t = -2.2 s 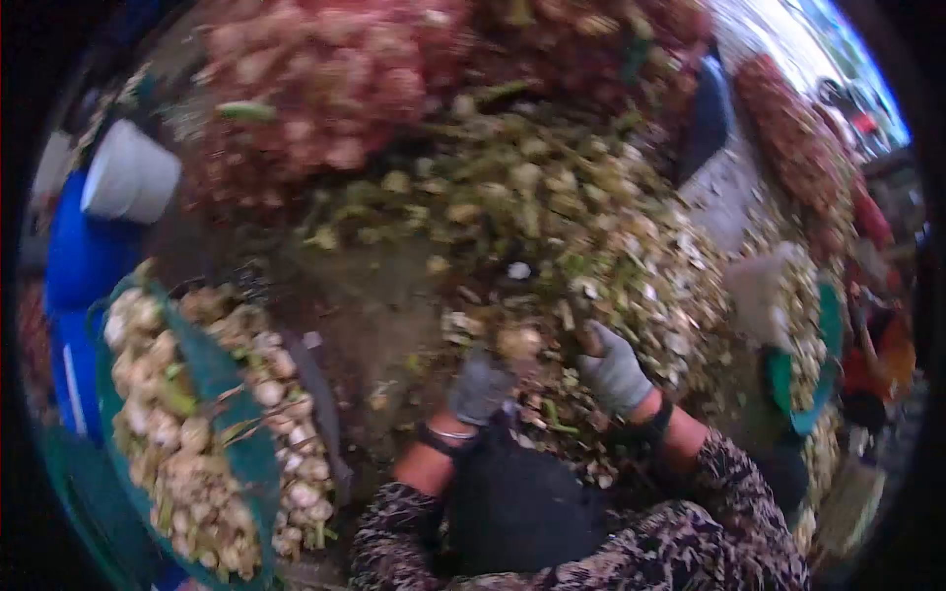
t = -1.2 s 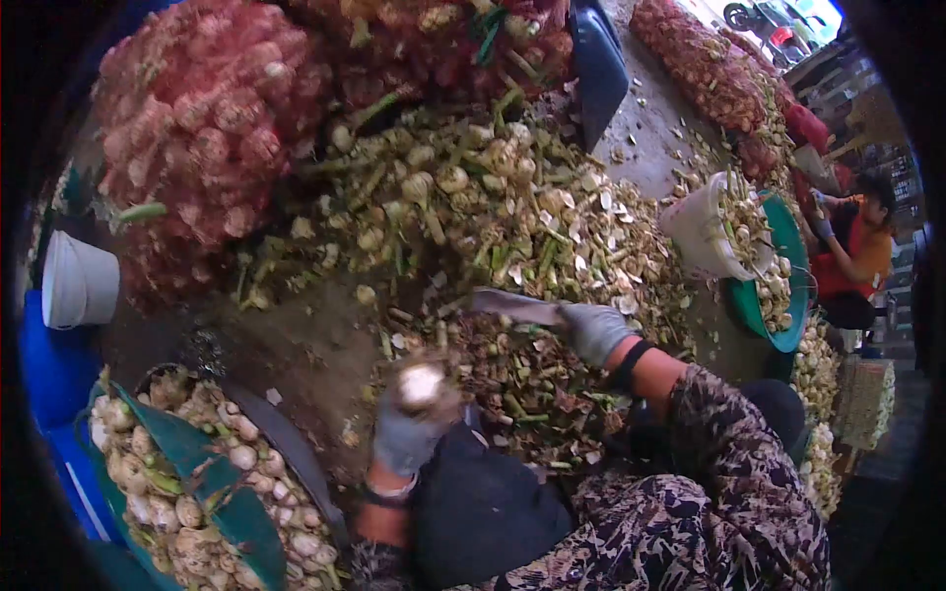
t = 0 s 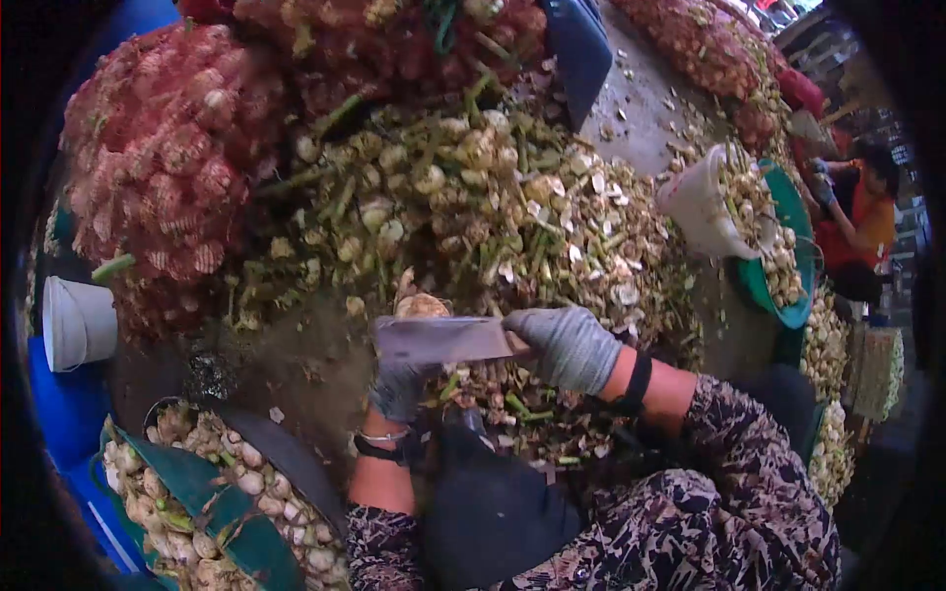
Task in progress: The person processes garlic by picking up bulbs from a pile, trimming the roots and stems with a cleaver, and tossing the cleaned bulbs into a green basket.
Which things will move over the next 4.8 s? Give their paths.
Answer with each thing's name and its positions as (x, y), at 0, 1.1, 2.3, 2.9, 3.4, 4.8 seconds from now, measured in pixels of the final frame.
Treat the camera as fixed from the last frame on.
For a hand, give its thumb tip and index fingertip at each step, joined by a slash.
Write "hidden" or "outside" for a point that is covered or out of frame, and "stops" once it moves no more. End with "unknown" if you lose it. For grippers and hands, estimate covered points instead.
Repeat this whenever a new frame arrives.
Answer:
steel cleaver: (446, 340) (433, 299) (521, 297) (511, 260) (536, 260) (445, 370)
garlic bulb: (421, 312) (449, 376) hidden hidden hidden hidden
garlic bulb: hidden hidden hidden (444, 201) (450, 202) (445, 344)
left hand: (433, 339)/(424, 309) (479, 401)/(442, 343) (326, 274)/(319, 238) (452, 209)/(425, 186) (434, 186)/(441, 189) (466, 382)/(460, 352)
right hand: (520, 351)/(510, 323) (454, 370)/(458, 364) (559, 330)/(565, 316) (541, 308)/(550, 291) (560, 305)/(567, 292) (516, 374)/(508, 346)

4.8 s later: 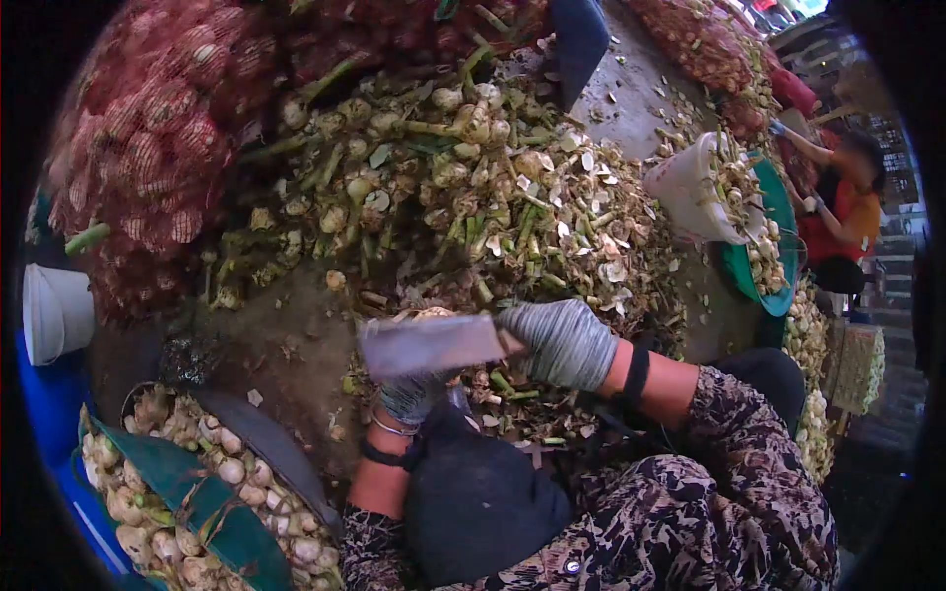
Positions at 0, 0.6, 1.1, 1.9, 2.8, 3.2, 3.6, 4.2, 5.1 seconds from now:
steel cleaver: (435, 344) (471, 310) (536, 240) (451, 317) (490, 237) (408, 395) (478, 259) (430, 323) (493, 243)
garlic bulb: (433, 319) (433, 349) hidden hidden hidden hidden hidden hidden hidden
garlic bulb: hidden hidden hidden (432, 280) (406, 372) (408, 336) (423, 364) (447, 352) hidden
left hand: (455, 358)/(449, 327) (443, 364)/(431, 333) (398, 185)/(367, 135) (393, 270)/(405, 257) (399, 357)/(392, 318) (425, 385)/(416, 365) (446, 368)/(429, 326) (450, 334)/(447, 310) (334, 185)/(319, 169)
right hand: (509, 349)/(501, 320) (537, 311)/(533, 296) (573, 280)/(574, 264) (537, 312)/(528, 288) (527, 272)/(528, 260) (496, 365)/(490, 346) (522, 285)/(524, 269) (485, 351)/(482, 309) (524, 282)/(532, 274)

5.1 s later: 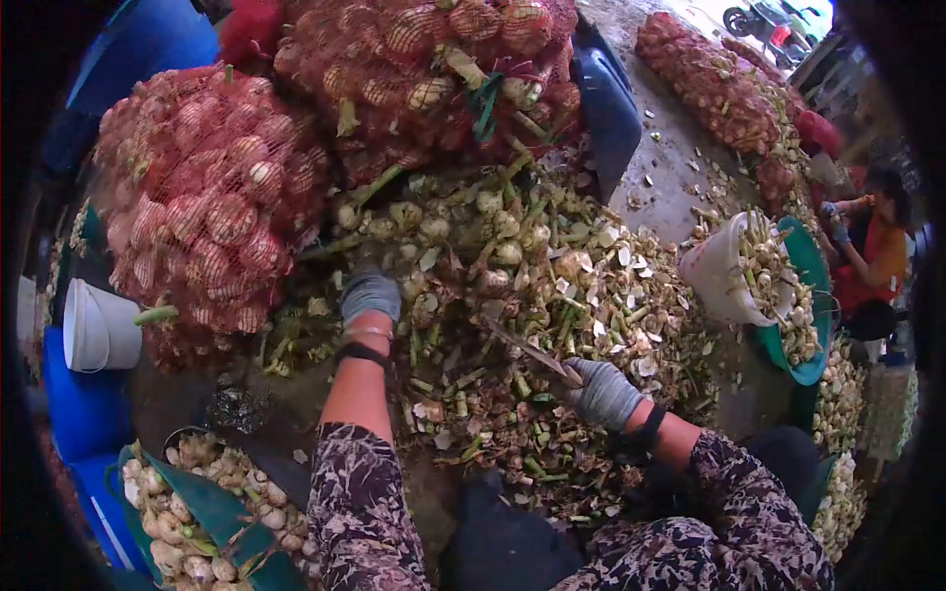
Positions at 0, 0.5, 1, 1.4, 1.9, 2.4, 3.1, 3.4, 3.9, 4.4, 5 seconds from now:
steel cleaver: (529, 349) (498, 335) (470, 465) (489, 459) (472, 477) (488, 366) (523, 377) (525, 372) (516, 350) (459, 432) (540, 360)
garlic bulb: hidden (495, 407) (481, 417) (480, 432) (470, 432) (493, 428) (445, 451) hidden hidden hidden hidden
garlic bulb: hidden hidden hidden hidden hidden hidden hidden hidden hidden (450, 396) (453, 453)
left hand: (387, 283)/(372, 265) (503, 440)/(487, 400) (472, 450)/(472, 425) (495, 459)/(502, 436) (471, 443)/(473, 418) (518, 448)/(487, 401) (436, 462)/(435, 427) (213, 511)/(197, 471) (391, 274)/(357, 264) (458, 417)/(461, 398) (483, 455)/(462, 425)
right hand: (555, 385)/(564, 377) (502, 395)/(496, 375) (548, 458)/(538, 441) (551, 434)/(545, 423) (548, 457)/(544, 442) (513, 424)/(512, 413) (564, 408)/(563, 389) (556, 408)/(562, 394) (543, 389)/(551, 373) (550, 441)/(530, 415) (561, 395)/(563, 378)

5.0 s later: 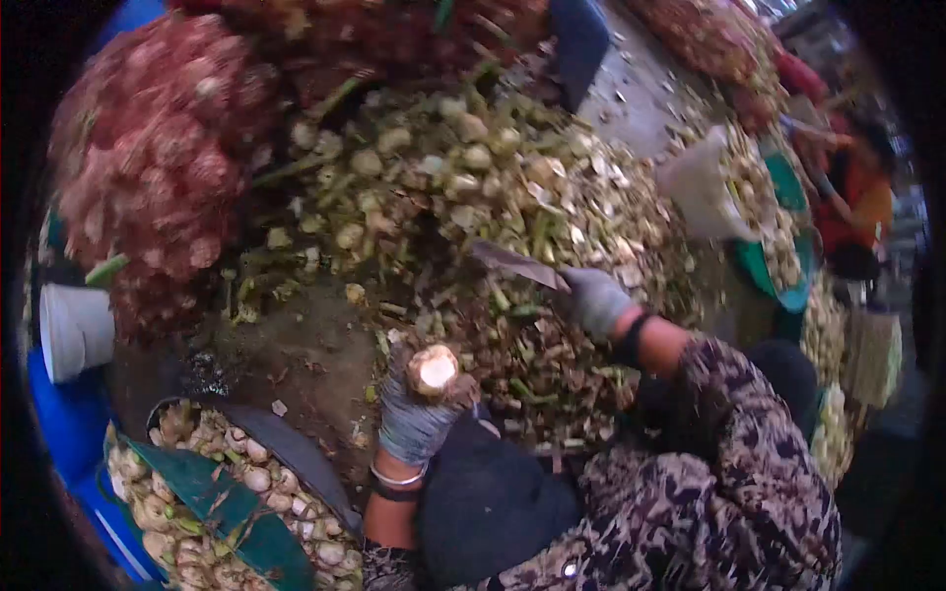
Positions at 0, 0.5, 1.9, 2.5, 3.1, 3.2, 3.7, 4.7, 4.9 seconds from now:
steel cleaver: (519, 266) (447, 291) (485, 276) (486, 284) (468, 264) (472, 281) (459, 378) (512, 254) (504, 260)
garlic bulb: (433, 369) (460, 341) hidden hidden hidden hidden hidden hidden hidden
garlic bulb: hidden hidden (392, 272) (464, 395) (441, 326) (446, 328) (459, 330) (154, 573) hidden
left hand: (467, 368)/(440, 336) (442, 335)/(459, 321) (324, 269)/(350, 240) (478, 364)/(473, 349) (471, 349)/(446, 297) (473, 357)/(455, 311) (450, 367)/(447, 341) outside/(156, 528) (292, 299)/(273, 253)
right hand: (545, 303)/(545, 285) (472, 348)/(468, 308) (534, 301)/(533, 277) (516, 332)/(526, 296) (476, 326)/(476, 337) (517, 325)/(515, 298) (549, 354)/(540, 340) (554, 292)/(559, 274) (548, 289)/(552, 273)

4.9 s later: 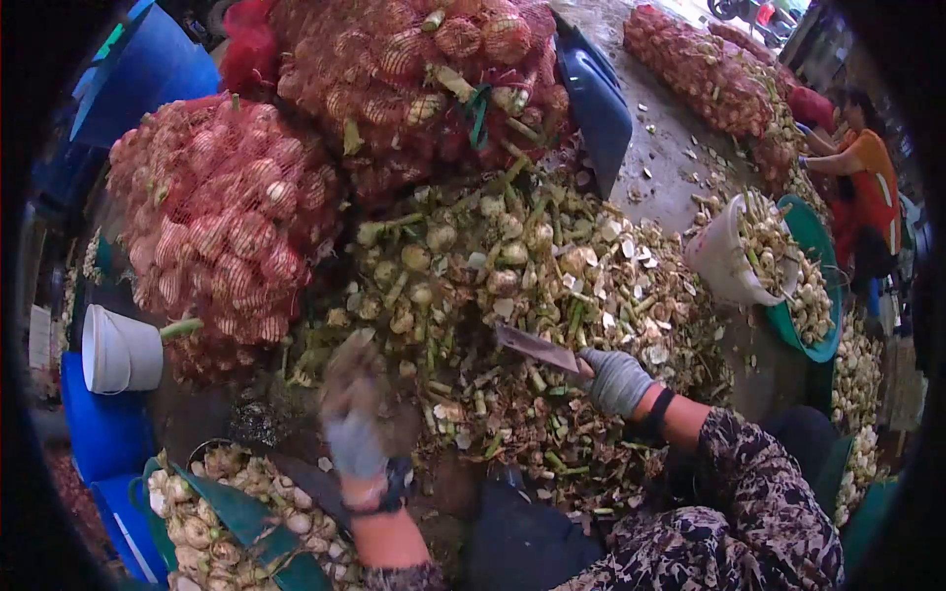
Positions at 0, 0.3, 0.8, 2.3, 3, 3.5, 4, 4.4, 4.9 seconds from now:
steel cleaver: (538, 349) (549, 350) (519, 357) (463, 457) (549, 343) (488, 462) (519, 368) (513, 362) (505, 322)
garlic bulb: (368, 233) (389, 254) (424, 289) (474, 414) (483, 464) (480, 422) (152, 583) hidden hidden
left hand: (355, 381)/(339, 341) (391, 219)/(386, 199) (421, 309)/(413, 289) (467, 439)/(459, 421) (514, 469)/(496, 432) (496, 456)/(485, 417) (211, 549)/(189, 502) (326, 369)/(313, 361) (470, 460)/(470, 433)
right hand: (575, 374)/(580, 360) (586, 373)/(589, 357) (567, 375)/(561, 352) (535, 444)/(530, 427) (588, 372)/(587, 359) (567, 438)/(553, 423) (562, 387)/(565, 372) (553, 383)/(555, 365) (502, 375)/(497, 382)

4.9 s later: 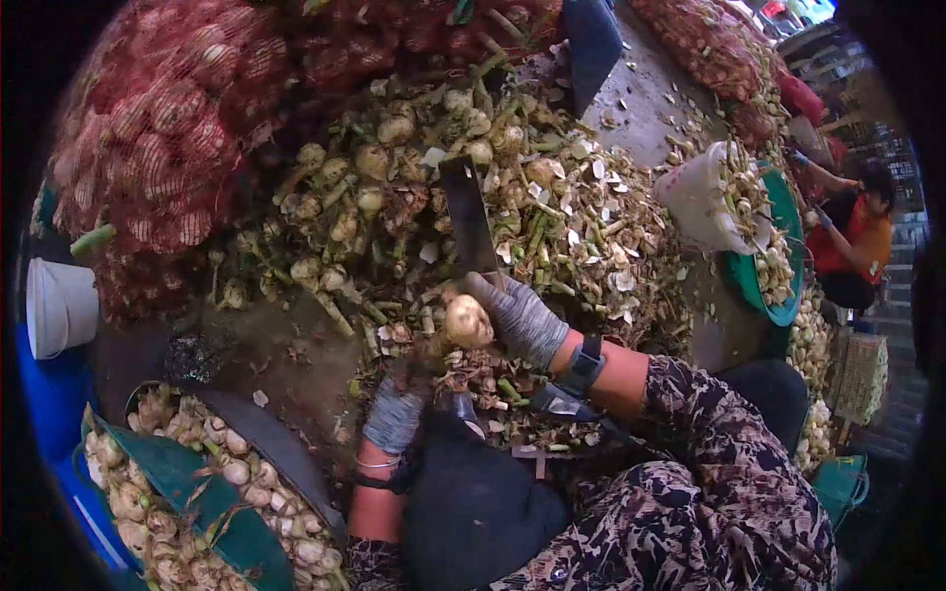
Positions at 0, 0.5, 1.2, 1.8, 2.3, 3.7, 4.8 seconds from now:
steel cleaver: (469, 219) (444, 376) (515, 255) (429, 351) (508, 294) (427, 394) (478, 289)
garlic bulb: (467, 321) (447, 335) (458, 384) (452, 358) (284, 524) hidden hidden
garlic bulb: hidden hidden hidden hidden hidden (427, 339) (449, 369)
left hand: (419, 387)/(418, 354) (441, 364)/(435, 331) (498, 410)/(478, 361) (449, 348)/(452, 333) (223, 493)/(211, 458) (443, 364)/(441, 342) (488, 396)/(476, 354)
right hand: (462, 281)/(455, 292) (533, 361)/(513, 336) (555, 284)/(563, 271) (497, 369)/(489, 326) (547, 327)/(550, 311) (517, 369)/(510, 355) (548, 305)/(544, 290)

